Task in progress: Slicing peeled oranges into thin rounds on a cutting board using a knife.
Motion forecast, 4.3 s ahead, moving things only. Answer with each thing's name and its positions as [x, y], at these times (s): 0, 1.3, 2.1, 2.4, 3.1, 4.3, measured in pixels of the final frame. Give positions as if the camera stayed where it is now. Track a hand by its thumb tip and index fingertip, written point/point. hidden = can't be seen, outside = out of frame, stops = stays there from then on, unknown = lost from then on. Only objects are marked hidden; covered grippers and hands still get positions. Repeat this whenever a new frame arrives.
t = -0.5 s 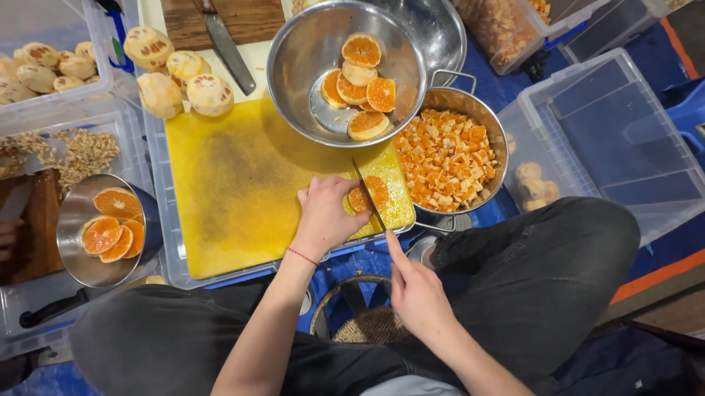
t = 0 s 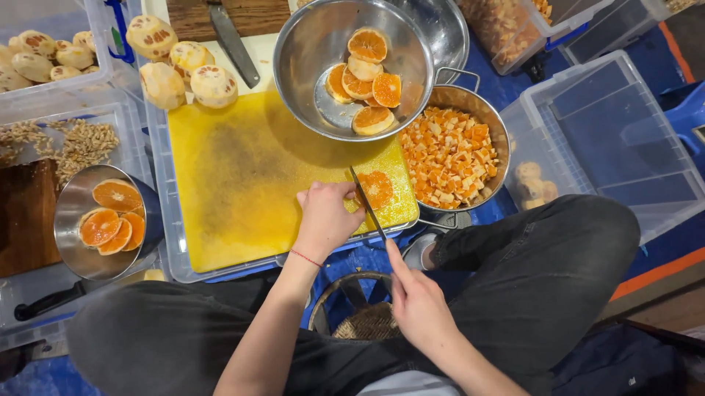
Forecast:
dark-bladed kitchen knife: [370, 210] [455, 166] [395, 209] [367, 215] [346, 196] [398, 214]
pale peeled orange end piece: hidden hidden [344, 189] [338, 189] [343, 192] [364, 192]
left hand: [360, 206]/[360, 200] [388, 92]/[377, 83] [336, 207]/[324, 177] [340, 199]/[335, 185] [332, 198]/[332, 192] [375, 196]/[357, 171]
right hand: [394, 282]/[389, 241] [467, 218]/[463, 184] [427, 279]/[421, 242] [397, 290]/[390, 249] [374, 264]/[368, 226] [425, 288]/[420, 249]

